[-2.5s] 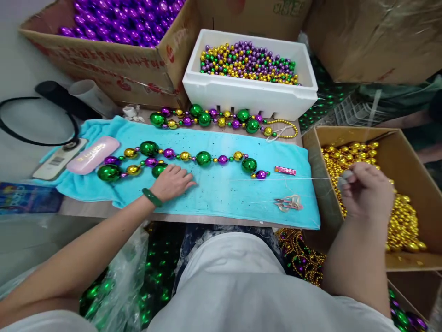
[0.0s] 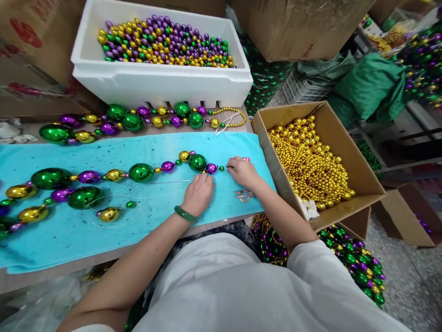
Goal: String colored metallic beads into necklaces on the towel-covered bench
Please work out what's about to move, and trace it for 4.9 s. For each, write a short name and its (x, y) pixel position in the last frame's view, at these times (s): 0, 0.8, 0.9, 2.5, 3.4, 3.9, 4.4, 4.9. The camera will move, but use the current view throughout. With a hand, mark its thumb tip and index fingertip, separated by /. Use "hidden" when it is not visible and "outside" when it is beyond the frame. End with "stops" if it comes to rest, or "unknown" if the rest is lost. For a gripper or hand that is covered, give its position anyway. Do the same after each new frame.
strand of small gold beads: hidden (290, 154) (297, 157) (263, 171) (264, 170) (256, 173) stops
small scissors: (244, 195) (244, 195) (244, 195) hidden (248, 184) (248, 192) (252, 193) (252, 193)
left hand: (212, 185)/(212, 184) (193, 201)/(191, 209) (192, 201)/(192, 209) (246, 156)/(243, 156) (242, 169)/(239, 170) (231, 170)/(230, 171) (231, 171)/(231, 172) (226, 167)/(224, 167)
right hand: (230, 168)/(227, 167) (290, 136)/(283, 136) (301, 147)/(293, 144) unknown

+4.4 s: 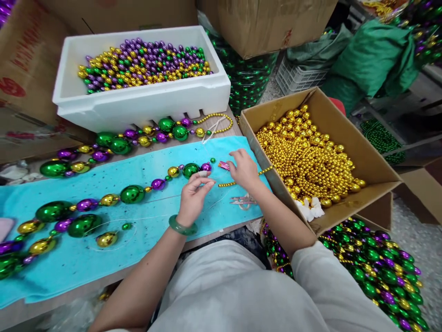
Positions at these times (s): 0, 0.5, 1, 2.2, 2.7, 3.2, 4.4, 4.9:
strand of small gold beads: (233, 184) (233, 184) (241, 178) hidden hidden (208, 198) stops
left hand: (214, 182)/(215, 183) (210, 178)/(210, 178) (215, 182)/(218, 185) (227, 188)/(228, 191) (208, 184)/(205, 183) (168, 176)/(168, 173) (187, 186)/(190, 187) (195, 186)/(199, 188)
right hand: (228, 163)/(226, 157) (265, 225)/(262, 232) (225, 196)/(223, 189) unknown

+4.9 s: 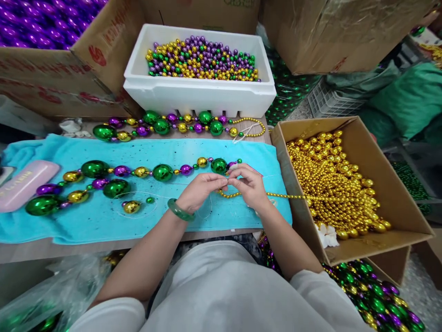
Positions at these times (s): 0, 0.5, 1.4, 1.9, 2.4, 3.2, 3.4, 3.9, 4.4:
strand of small gold beads: (238, 195) (240, 193) (239, 194) (241, 194) (239, 195) (233, 194) stops
left hand: (230, 181)/(229, 184) (231, 181)/(230, 183) (234, 178)/(233, 179) (231, 180)/(231, 181) (230, 178)/(231, 181) (223, 175)/(224, 177) (224, 174)/(224, 175) (224, 175)/(225, 176) (224, 177)/(225, 179)

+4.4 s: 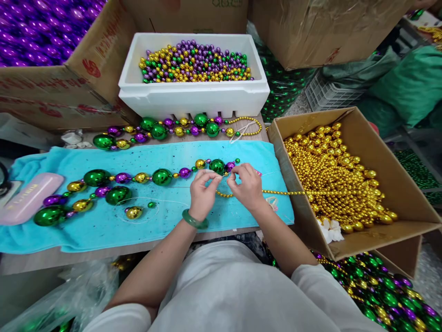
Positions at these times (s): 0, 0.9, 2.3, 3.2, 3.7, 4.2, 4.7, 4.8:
strand of small gold beads: (229, 196) (240, 193) (221, 196) (207, 199) (206, 203) (205, 202) (217, 200) (217, 199)
left hand: (221, 177)/(222, 180) (218, 179)/(217, 180) (170, 204)/(169, 202) (256, 192)/(259, 199) (235, 195)/(234, 202) (243, 192)/(242, 199) (181, 206)/(183, 199) (182, 205)/(183, 202)
right hand: (232, 174)/(229, 176) (241, 175)/(238, 177) (271, 189)/(267, 191) unknown

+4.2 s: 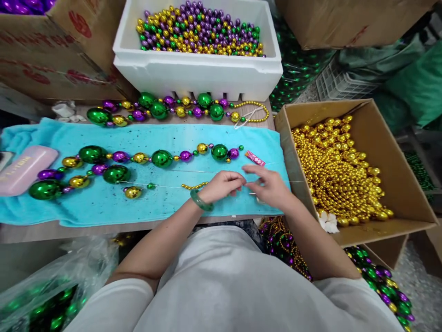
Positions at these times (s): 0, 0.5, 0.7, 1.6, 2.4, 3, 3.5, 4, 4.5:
strand of small gold beads: (207, 186) (218, 186) (219, 186) (225, 181) (228, 181) (230, 181) (230, 181) (231, 181) (233, 181)
left hand: (246, 180)/(245, 187) (182, 189)/(183, 182) (183, 188)/(183, 186) (169, 188)/(171, 187) (185, 187)/(188, 184) (190, 188)/(191, 180) (189, 188)/(191, 182) (192, 187)/(193, 183) (199, 186)/(200, 183)
right hand: (252, 181)/(245, 171) (260, 186)/(258, 190) (265, 183)/(264, 186) (269, 177)/(270, 179) stops

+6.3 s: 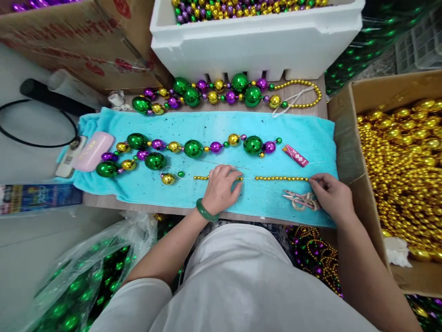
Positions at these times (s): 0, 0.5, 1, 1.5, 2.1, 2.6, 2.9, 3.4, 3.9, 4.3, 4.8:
strand of small gold beads: (259, 178) (250, 179) (249, 178) (251, 179) (252, 178) (249, 178) (250, 178) (255, 178) stops
left hand: (239, 183)/(242, 175) (197, 180)/(200, 176) (204, 180)/(206, 175) (210, 181)/(213, 175) (205, 179)/(208, 176) (206, 178)/(207, 176) (206, 178)/(207, 176) (217, 182)/(219, 176) (224, 184)/(224, 176) (220, 181)/(222, 177) (228, 180)/(230, 175)

